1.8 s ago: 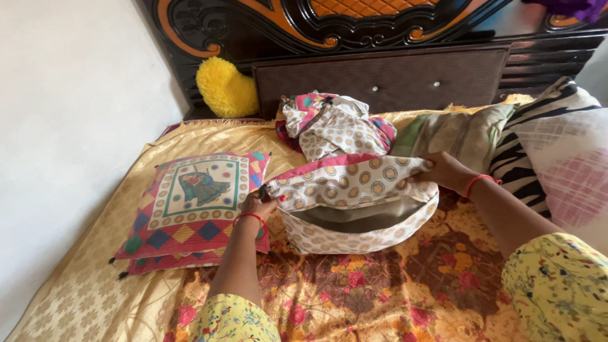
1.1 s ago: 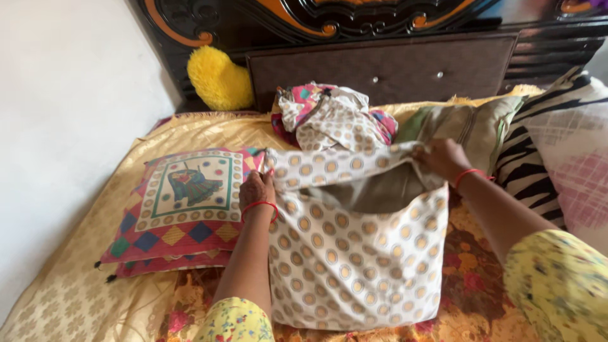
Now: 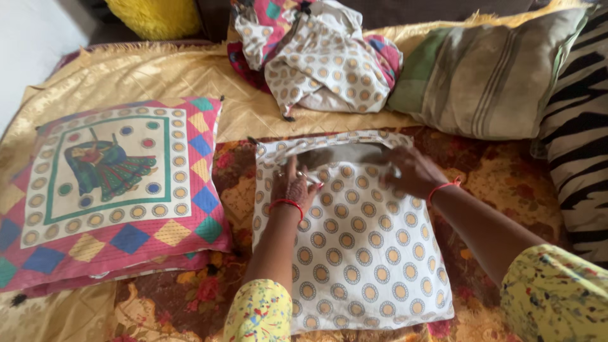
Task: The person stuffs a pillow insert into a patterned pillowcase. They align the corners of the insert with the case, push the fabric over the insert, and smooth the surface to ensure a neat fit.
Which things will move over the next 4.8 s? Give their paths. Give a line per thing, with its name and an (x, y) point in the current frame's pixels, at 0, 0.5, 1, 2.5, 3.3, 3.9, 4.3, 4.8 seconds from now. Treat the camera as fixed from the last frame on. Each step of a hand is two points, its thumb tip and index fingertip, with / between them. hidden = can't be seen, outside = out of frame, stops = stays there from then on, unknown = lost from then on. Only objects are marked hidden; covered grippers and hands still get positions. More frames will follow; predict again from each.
left hand: (316, 185)/(302, 164) (302, 175)/(287, 169) (272, 154)/(264, 142) (332, 180)/(327, 160) (301, 179)/(296, 169) (286, 169)/(289, 162) (257, 182)/(250, 170) (278, 210)/(255, 218)
right hand: (382, 179)/(375, 164) (384, 172)/(390, 155) (409, 151)/(414, 149) (364, 176)/(359, 161) (395, 162)/(393, 155) (390, 161)/(390, 158) (392, 177)/(397, 167) (392, 201)/(407, 198)

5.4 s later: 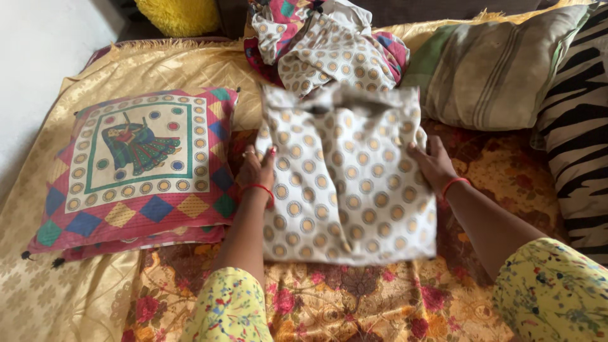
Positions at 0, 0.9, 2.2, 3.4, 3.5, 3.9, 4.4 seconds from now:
white pillowcase with gold circles, holding a pillow insert: (346, 179) (338, 176) (359, 226) (360, 229) (361, 230) (361, 230) (367, 234)
left hand: (272, 154)/(253, 150) (269, 197)/(248, 208) (287, 218)/(286, 216) (286, 175)/(278, 181) (280, 169)/(270, 175) (287, 165)/(269, 183) (299, 177)/(289, 174)
right hand: (411, 147)/(418, 147) (405, 195)/(411, 210) (421, 157)/(417, 186) (396, 153)/(405, 165) (394, 150)/(403, 163) (417, 133)/(412, 149) (402, 146)/(403, 149)

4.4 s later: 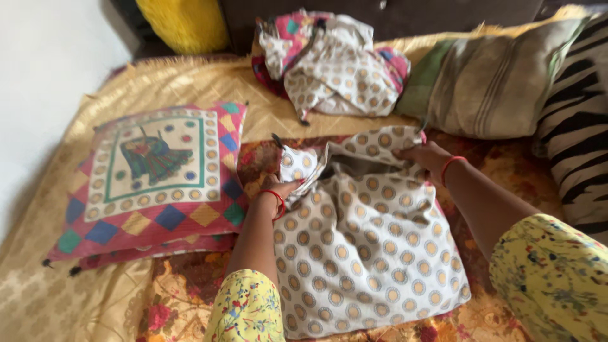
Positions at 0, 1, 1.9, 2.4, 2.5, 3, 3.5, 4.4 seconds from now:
white pillowcase with gold circles, holding a pillow insert: (366, 236) (348, 166) (393, 156) (332, 221) (333, 219) (343, 205) (341, 197) (352, 180)
left hand: (301, 182)/(292, 180) (224, 119)/(215, 111) (336, 211)/(334, 203) (274, 207)/(258, 213) (276, 200)/(261, 205) (302, 169)/(276, 158) (291, 175)/(262, 164) (301, 191)/(267, 169)
right hand: (397, 151)/(398, 154) (482, 69)/(484, 70) (369, 13)/outside (346, 155)/(348, 142) (369, 165)/(375, 160) (397, 183)/(430, 188) (410, 153)/(438, 140) (389, 203)/(419, 187)

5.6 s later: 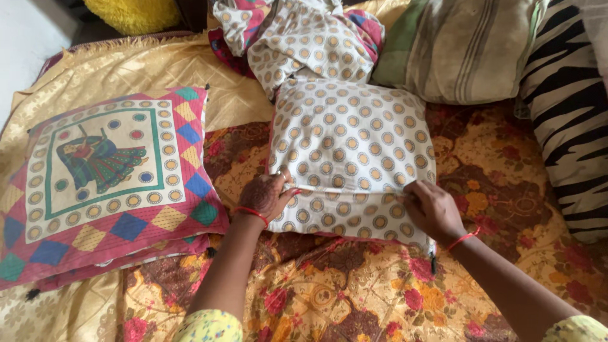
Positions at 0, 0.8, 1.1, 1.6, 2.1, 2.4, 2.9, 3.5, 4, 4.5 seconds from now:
left hand: (295, 193)/(286, 184) (284, 185)/(261, 197) (278, 175)/(272, 184) (285, 196)/(268, 175) (303, 198)/(294, 182) (301, 192)/(302, 190) (306, 195)/(300, 191) (320, 206)/(306, 189) (338, 206)/(323, 193) (334, 195)/(333, 190)
right hand: (404, 199)/(408, 197) (405, 198)/(418, 212) (418, 182)/(423, 200) (408, 179)/(418, 167) (383, 204)/(385, 187) (392, 195)/(394, 190) (388, 192)/(391, 187) (383, 206)/(385, 185) (392, 193)/(390, 182) (400, 191)/(394, 184)

